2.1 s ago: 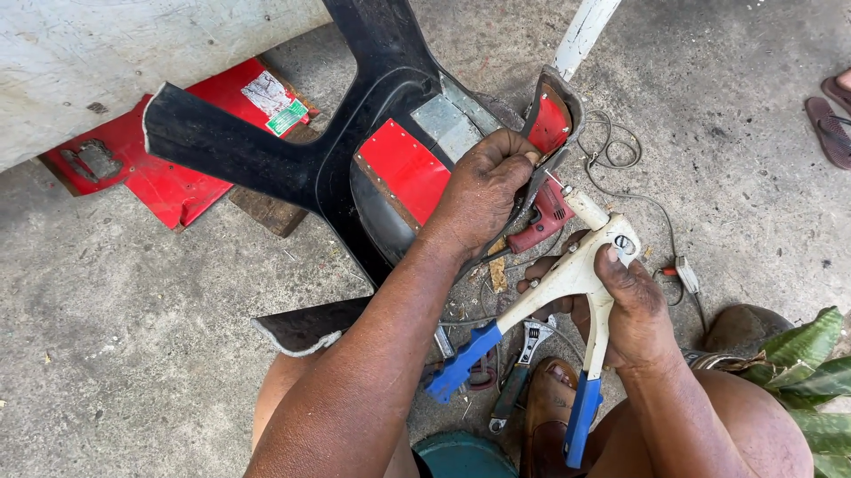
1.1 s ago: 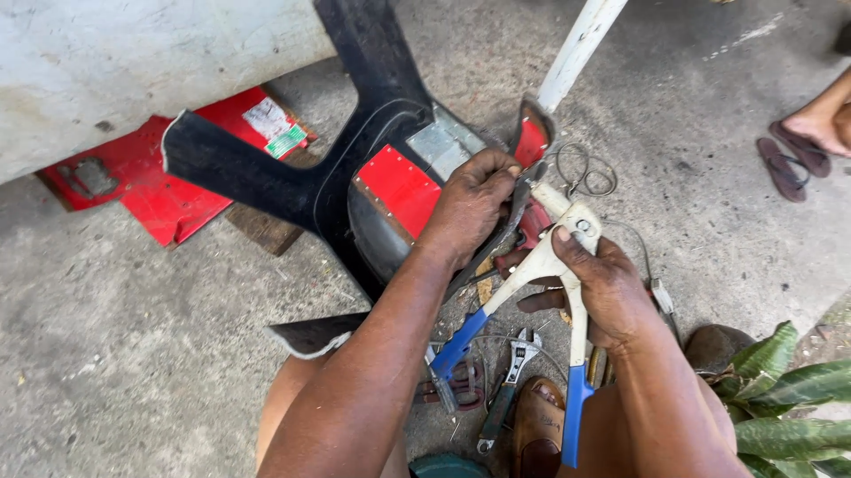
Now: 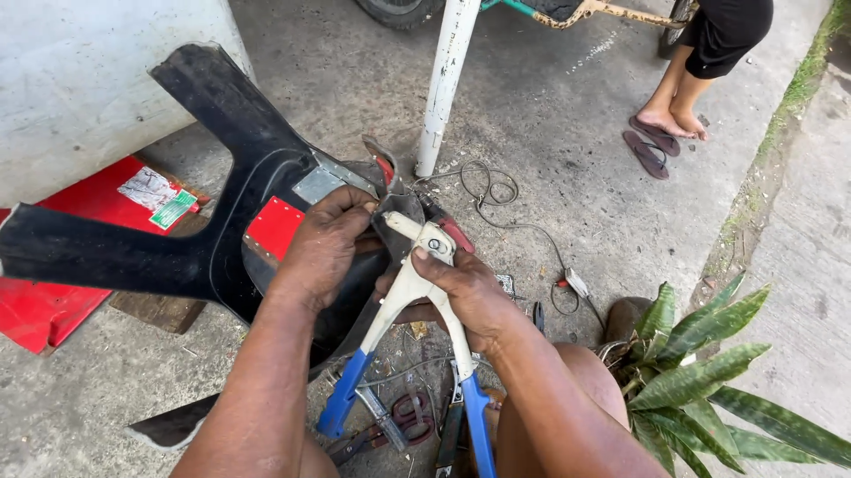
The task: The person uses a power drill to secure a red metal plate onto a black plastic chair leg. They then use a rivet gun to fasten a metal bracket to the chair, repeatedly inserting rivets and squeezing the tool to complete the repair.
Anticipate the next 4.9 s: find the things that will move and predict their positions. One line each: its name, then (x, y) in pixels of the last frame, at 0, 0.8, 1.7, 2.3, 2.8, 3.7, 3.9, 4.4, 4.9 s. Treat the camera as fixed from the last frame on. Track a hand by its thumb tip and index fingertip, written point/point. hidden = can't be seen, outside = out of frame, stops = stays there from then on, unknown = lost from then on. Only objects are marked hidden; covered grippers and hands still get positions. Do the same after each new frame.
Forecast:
black plastic chair with red patches: (259, 239) (267, 234) (256, 241) (251, 245) (248, 247) (246, 249) (252, 254) (255, 248) (258, 256)
white rivet gun with blue handles: (415, 285) (411, 283) (413, 295) (410, 298) (439, 308) (561, 295) (586, 317) (604, 314) (598, 324)
left hand: (379, 208)/(383, 209) (364, 215)/(366, 218) (379, 217)/(384, 218) (373, 222)/(378, 221) (363, 228)/(370, 228) (370, 224)/(376, 221) (368, 221)/(373, 222) stops
right hand: (407, 258)/(407, 255) (391, 250)/(394, 252) (407, 252)/(413, 241) (400, 257)/(415, 246) (441, 300)/(441, 264) (550, 256)/(505, 258) (567, 257)/(519, 271) (588, 265)/(548, 261) (582, 268)/(552, 274)

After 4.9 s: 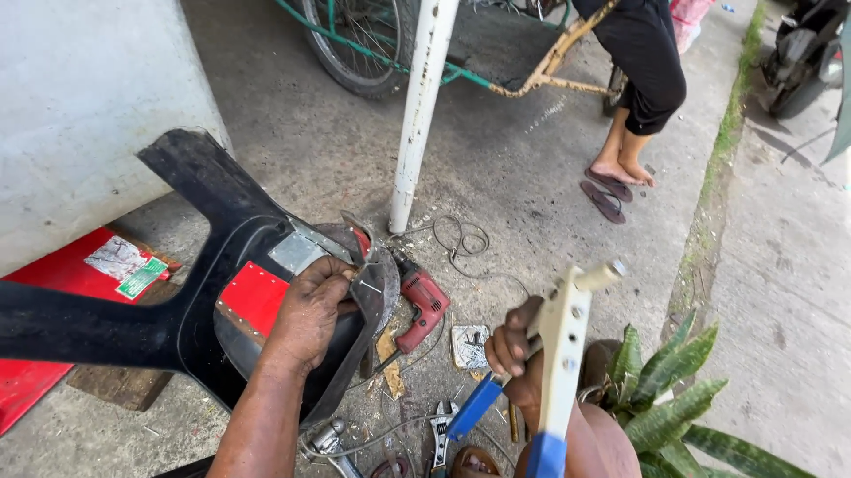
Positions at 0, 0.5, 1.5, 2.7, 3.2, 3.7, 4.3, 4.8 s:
white rivet gun with blue handles: (558, 356) (549, 358) (557, 379) (431, 363) (410, 347) stops
right hand: (541, 303)/(514, 310) (552, 310)/(499, 304) (598, 324)/(533, 321) (448, 342)/(415, 351) (426, 324)/(390, 332) (432, 328)/(396, 333) (429, 321)/(391, 332) (427, 323)/(394, 324)

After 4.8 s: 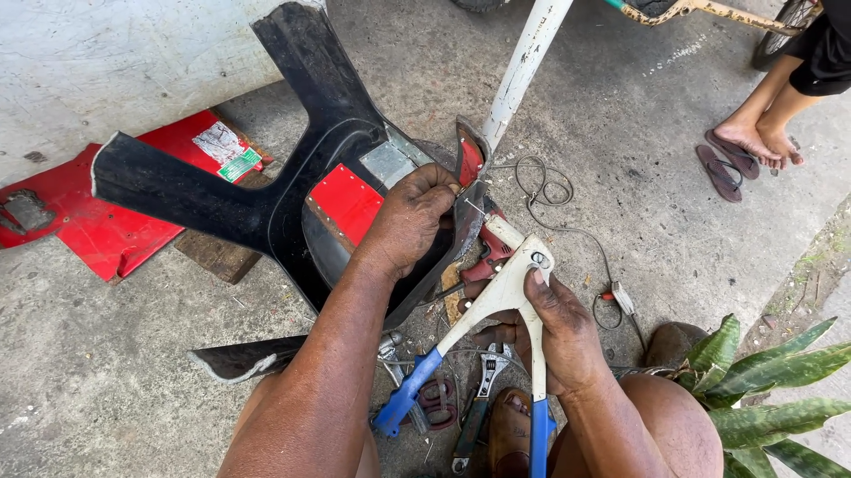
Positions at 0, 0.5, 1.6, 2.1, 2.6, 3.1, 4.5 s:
black plastic chair with red patches: (324, 208) (330, 202) (335, 200) (335, 197) (341, 201) (344, 206) (345, 208)
white rivet gun with blue handles: (509, 292) (492, 282) (476, 279) (478, 277) (479, 278) (495, 272) (493, 279)
left hand: (452, 192)/(457, 195) (456, 193)/(461, 191) (446, 193)/(449, 198) (445, 191)/(450, 198) (489, 257)/(457, 189) (539, 277)/(450, 183) (525, 275)/(452, 186)
right hand: (534, 273)/(489, 267) (511, 257)/(493, 246) (474, 250)/(472, 244) (462, 254)/(462, 249) (506, 233)/(451, 243) (573, 243)/(486, 217) (443, 374)/(421, 340)

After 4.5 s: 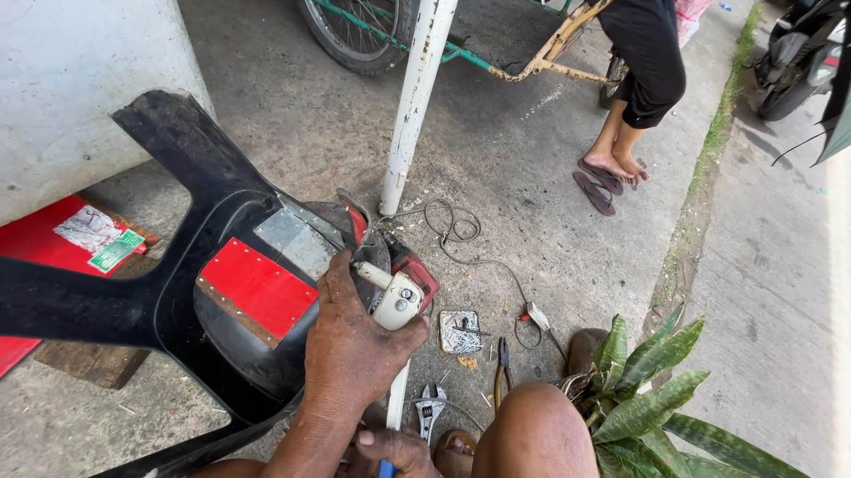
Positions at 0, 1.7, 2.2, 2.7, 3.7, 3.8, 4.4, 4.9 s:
black plastic chair with red patches: (229, 292) (214, 302) (196, 317) (192, 319) (198, 323) (198, 323) (194, 322) (192, 316)
white rivet gun with blue handles: (396, 332) (382, 316) (399, 341) (383, 342) (376, 342) (372, 344) (368, 333) (391, 298)
left hand: (421, 324)/(341, 251) (407, 323)/(328, 250) (415, 326)/(317, 250) (393, 312)/(308, 251) (396, 325)/(305, 254) (397, 326)/(305, 255) (394, 320)/(306, 253) (378, 322)/(307, 252)

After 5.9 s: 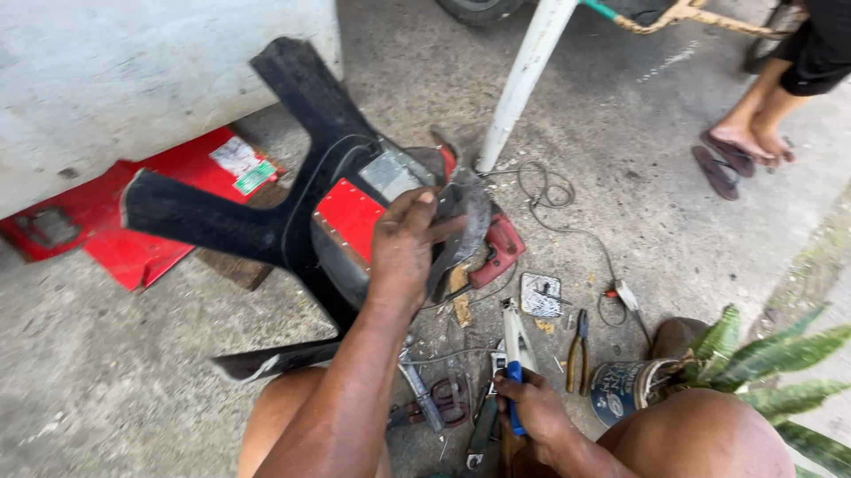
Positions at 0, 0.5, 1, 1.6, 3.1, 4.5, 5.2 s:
black plastic chair with red patches: (335, 222) (341, 218) (377, 177) (409, 156) (355, 189) (348, 212) (346, 217)
white rivet gun with blue handles: (513, 348) (512, 358) (479, 358) stops
small silver rivet: hidden hidden hidden hidden hidden (577, 208) (475, 198)
left hand: (430, 196)/(437, 194) (443, 204)/(440, 195) (455, 196)/(443, 189) (441, 210)/(426, 206) (444, 221)/(429, 230) (454, 208)/(433, 213) (456, 211)/(454, 192)
right hand: (498, 382)/(498, 382) (482, 373)/(489, 375) (498, 348)/(490, 356) (527, 291)/(532, 288) (583, 218)/(586, 211) (585, 220)/(584, 216) (481, 205)/(479, 200)

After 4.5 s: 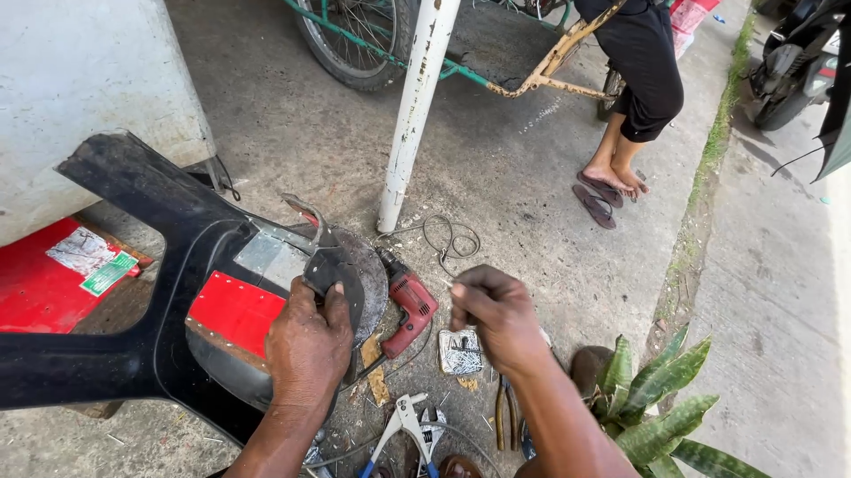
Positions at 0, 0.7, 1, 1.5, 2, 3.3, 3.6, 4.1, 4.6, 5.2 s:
small silver rivet: (448, 283) (356, 279) (348, 277) (346, 280) (345, 280) (341, 286) stops
left hand: (337, 291)/(316, 298) (334, 297)/(332, 276) (337, 298)/(336, 276) (337, 301)/(336, 280) (334, 302)/(335, 280) (334, 305)/(333, 281) (332, 304)/(333, 283) (331, 300)/(332, 285) (336, 291)/(325, 286) (333, 296)/(329, 298)
right hand: (457, 294)/(456, 290) (363, 284)/(361, 280) (360, 285)/(355, 283) (358, 285)/(352, 284) (354, 285)/(349, 283) (351, 292)/(341, 288) stops

